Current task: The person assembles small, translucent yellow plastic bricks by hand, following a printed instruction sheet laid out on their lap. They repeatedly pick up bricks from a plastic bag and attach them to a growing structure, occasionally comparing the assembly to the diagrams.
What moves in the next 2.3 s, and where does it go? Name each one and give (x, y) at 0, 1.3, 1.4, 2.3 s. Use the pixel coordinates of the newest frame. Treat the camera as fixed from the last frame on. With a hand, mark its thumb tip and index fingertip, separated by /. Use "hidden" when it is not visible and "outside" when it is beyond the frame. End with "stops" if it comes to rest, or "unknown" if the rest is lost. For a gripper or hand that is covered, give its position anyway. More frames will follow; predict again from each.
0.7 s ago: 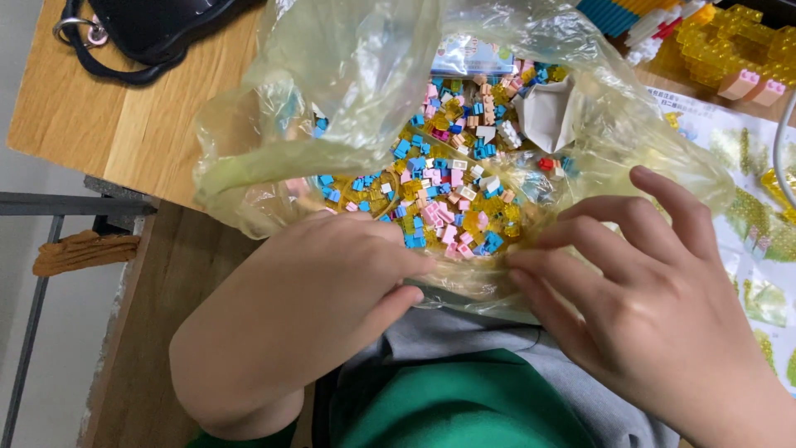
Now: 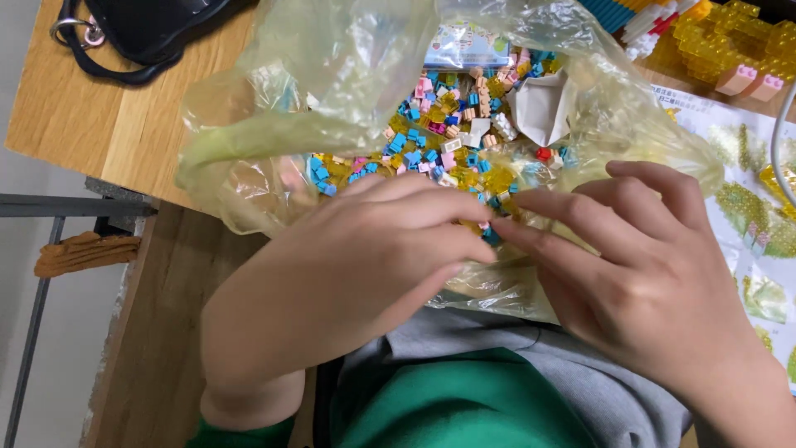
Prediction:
translucent yellow plastic bag of small bricks: (448, 139) (438, 137) (437, 135) (402, 108)
left hand: (449, 266)/(476, 259) (363, 214)/(404, 175) (352, 204)/(394, 173) (237, 169)/(306, 5)
right hand: (535, 243)/(500, 217) (446, 258)/(414, 209) (445, 261)/(424, 206) (439, 260)/(419, 212)

